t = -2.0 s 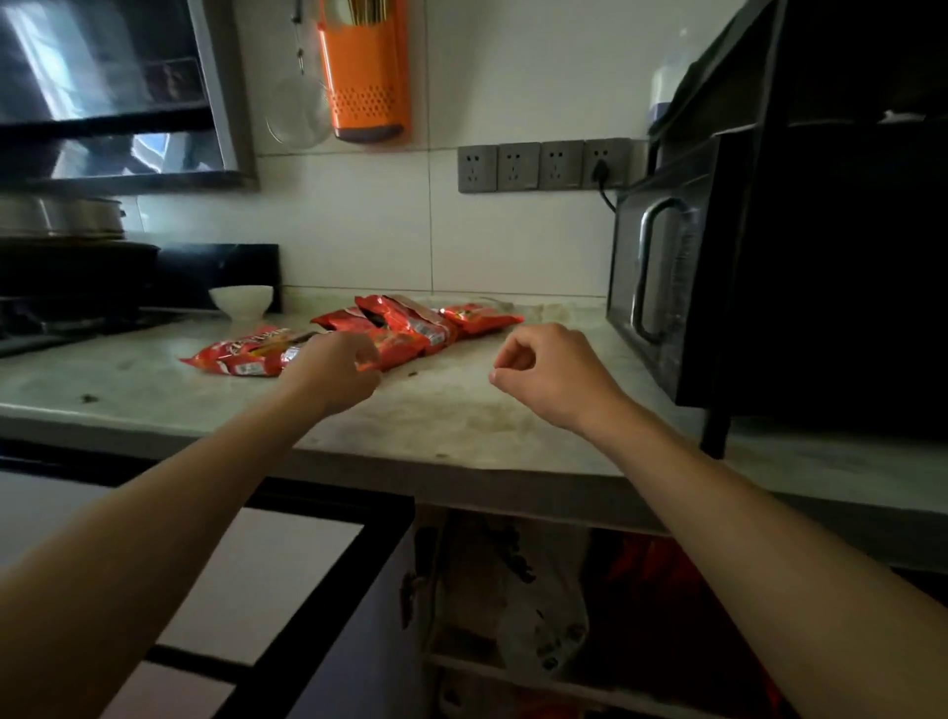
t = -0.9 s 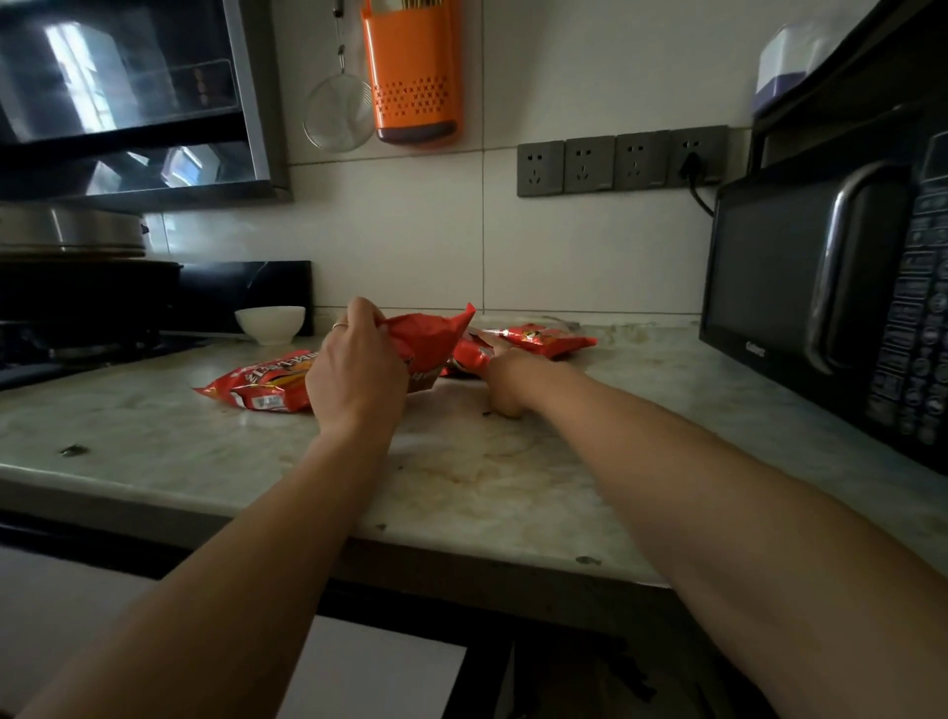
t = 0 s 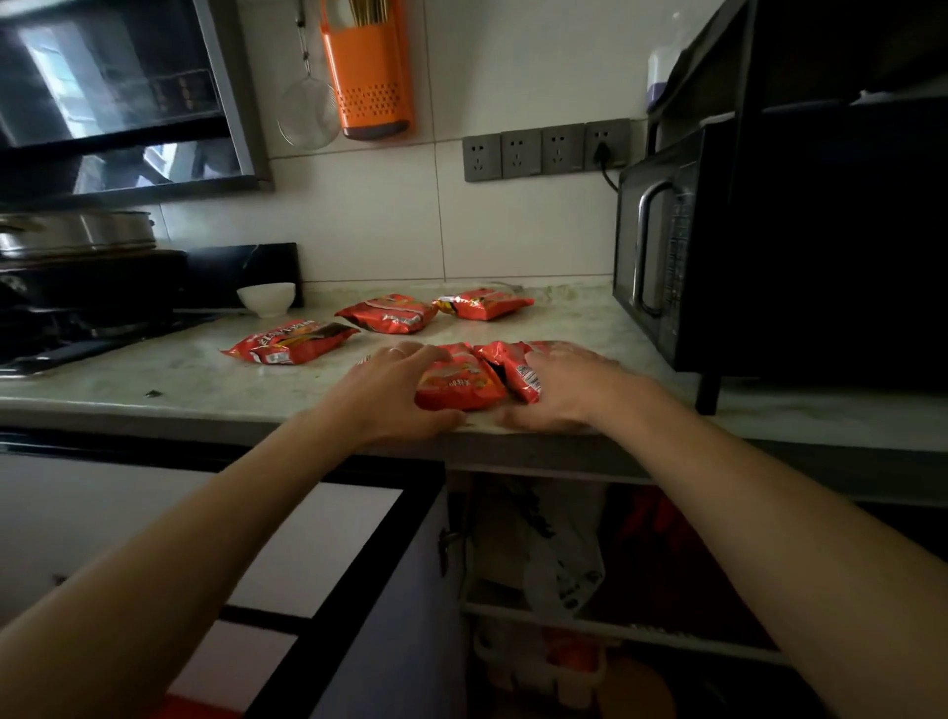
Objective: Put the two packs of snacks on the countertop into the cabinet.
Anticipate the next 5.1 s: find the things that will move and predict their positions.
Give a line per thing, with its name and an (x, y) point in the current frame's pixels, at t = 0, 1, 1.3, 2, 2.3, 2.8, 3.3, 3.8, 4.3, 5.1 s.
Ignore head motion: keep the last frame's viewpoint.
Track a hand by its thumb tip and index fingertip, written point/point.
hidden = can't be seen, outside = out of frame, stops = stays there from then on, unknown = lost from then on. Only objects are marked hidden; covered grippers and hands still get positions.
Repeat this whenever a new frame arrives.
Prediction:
red instant noodle pack: (449, 381) (566, 488) (652, 675) (670, 654) (658, 637) (732, 560) (719, 546) (717, 553) stops
red instant noodle pack: (514, 369) outside outside outside outside outside outside (945, 700) (707, 594) (745, 568)
left hand: (467, 416)/(450, 354) (604, 582)/(579, 504) outside/(713, 702) (727, 668)/(715, 649) (727, 653)/(702, 621) (830, 609)/(779, 538) (803, 599)/(766, 528) (765, 618)/(756, 598) (690, 601)/(672, 585) (752, 578)/(713, 539)
right hand: (491, 423)/(523, 353) (920, 653)/(943, 573) outside outside/(849, 705) (868, 699)/(872, 667) (902, 676)/(930, 648) (925, 684)/outside (891, 677)/(913, 639) (820, 641)/(816, 614) (845, 651)/(845, 642)

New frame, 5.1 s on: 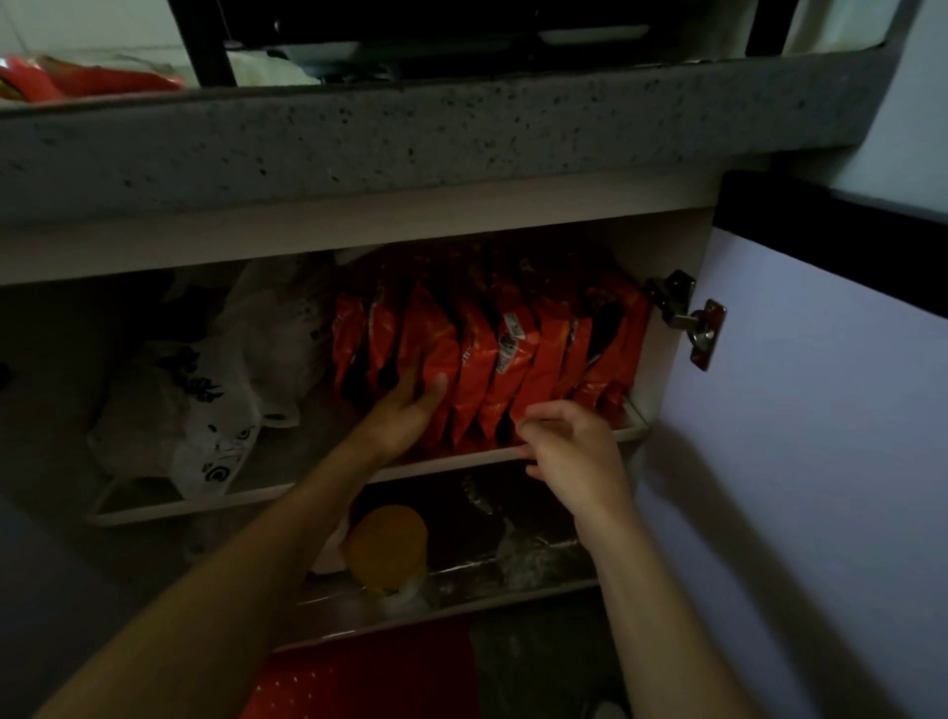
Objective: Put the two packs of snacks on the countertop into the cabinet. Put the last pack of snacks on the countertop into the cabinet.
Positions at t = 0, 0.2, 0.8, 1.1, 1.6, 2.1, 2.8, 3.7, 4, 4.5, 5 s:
red instant noodle pack: outside outside outside outside outside outside outside (100, 662) (317, 675) (305, 603) (322, 393)
red instant noodle pack: (81, 80) (81, 80) (81, 80) (81, 80) (81, 80) (57, 62) outside (444, 645) (449, 611) (486, 517) (511, 481)
left hand: (446, 371)/(423, 343) (448, 359)/(430, 342) (61, 532)/(74, 531) unknown
right hand: (518, 416)/(517, 407) (513, 409)/(513, 398) (206, 501)/(207, 468) unknown

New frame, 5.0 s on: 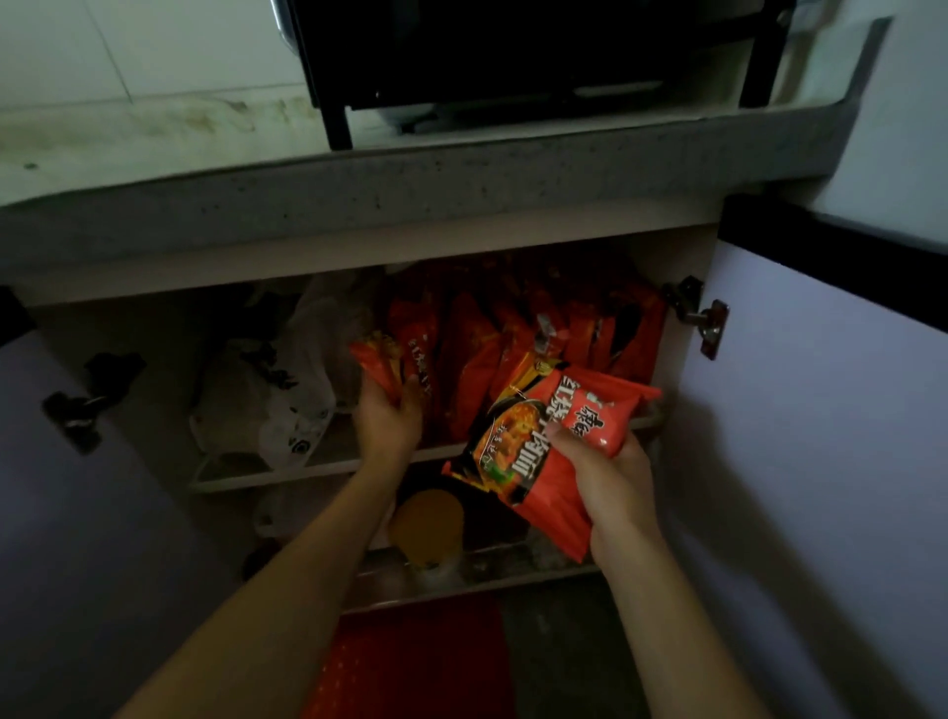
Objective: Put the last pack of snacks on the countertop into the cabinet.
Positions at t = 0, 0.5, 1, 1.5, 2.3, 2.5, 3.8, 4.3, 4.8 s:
red instant noodle pack: (397, 371) (446, 351) (453, 360) stops
red instant noodle pack: (548, 445) (582, 427) (495, 432) (360, 372) (420, 361) stops
left hand: (417, 376)/(389, 357) (469, 378)/(445, 334) (449, 430)/(461, 426) (371, 412)/(352, 388) (427, 394)/(411, 361) (389, 418)/(395, 404) outside outside outside
right hand: (542, 422)/(570, 407) (572, 406)/(605, 394) (491, 427)/(509, 396) (473, 428)/(483, 411) (474, 422)/(480, 414) (452, 428)/(456, 420) outside outside outside

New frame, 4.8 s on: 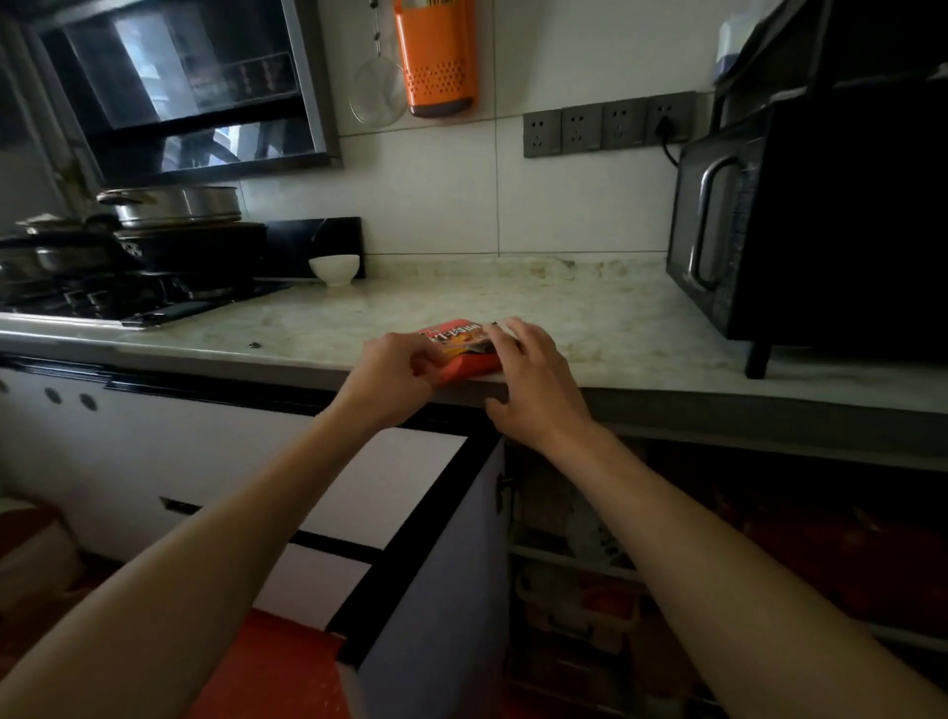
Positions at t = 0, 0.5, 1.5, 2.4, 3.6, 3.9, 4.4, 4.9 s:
red instant noodle pack: (462, 350) (582, 475) (637, 537) (672, 501) (678, 489) (680, 496) (679, 506) (745, 568)
left hand: (439, 371)/(448, 361) (542, 543)/(548, 511) (659, 574)/(628, 550) (697, 535)/(675, 501) (703, 515)/(673, 488) (732, 551)/(661, 503) (711, 562)/(673, 526) (812, 672)/(819, 655)
right hand: (489, 400)/(491, 329) (631, 534)/(627, 478) (757, 597)/(751, 580) (780, 599)/(778, 582) (784, 564)/(895, 562) (773, 556)/(895, 574) (810, 579)/(845, 563) outside

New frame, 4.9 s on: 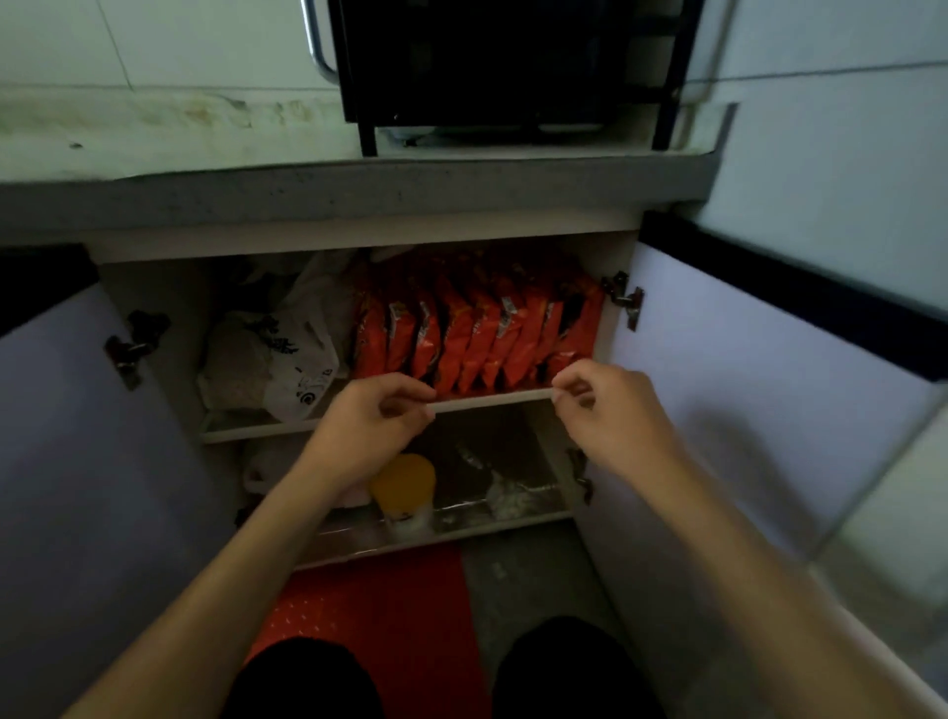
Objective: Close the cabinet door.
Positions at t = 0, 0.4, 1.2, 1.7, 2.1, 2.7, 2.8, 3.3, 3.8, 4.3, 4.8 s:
white cabinet door with black trim: (748, 422) (685, 459) (580, 456) (549, 386) (541, 387) (529, 395) stops
white cabinet door with black trim: (96, 474) (96, 474) (96, 474) (96, 474) (96, 474) (96, 474) (96, 474) (195, 570) (289, 480) (314, 429) (309, 422)
left hand: (433, 407)/(439, 392) (579, 374)/(586, 359) (413, 327)/(427, 327) (337, 316)/(346, 319) (323, 337)/(338, 341) outside outside outside (281, 422)/(275, 350) (365, 346)/(374, 258) (380, 337)/(380, 250)
right hand: (551, 391)/(545, 378) (754, 351)/(774, 310) (540, 312)/(618, 256) (415, 328)/(455, 269) (415, 327)/(442, 279) (85, 532)/(87, 499) (37, 558)/(44, 522) (206, 502)/(208, 481) (357, 407)/(349, 395) (465, 327)/(451, 333) (461, 331)/(450, 330)

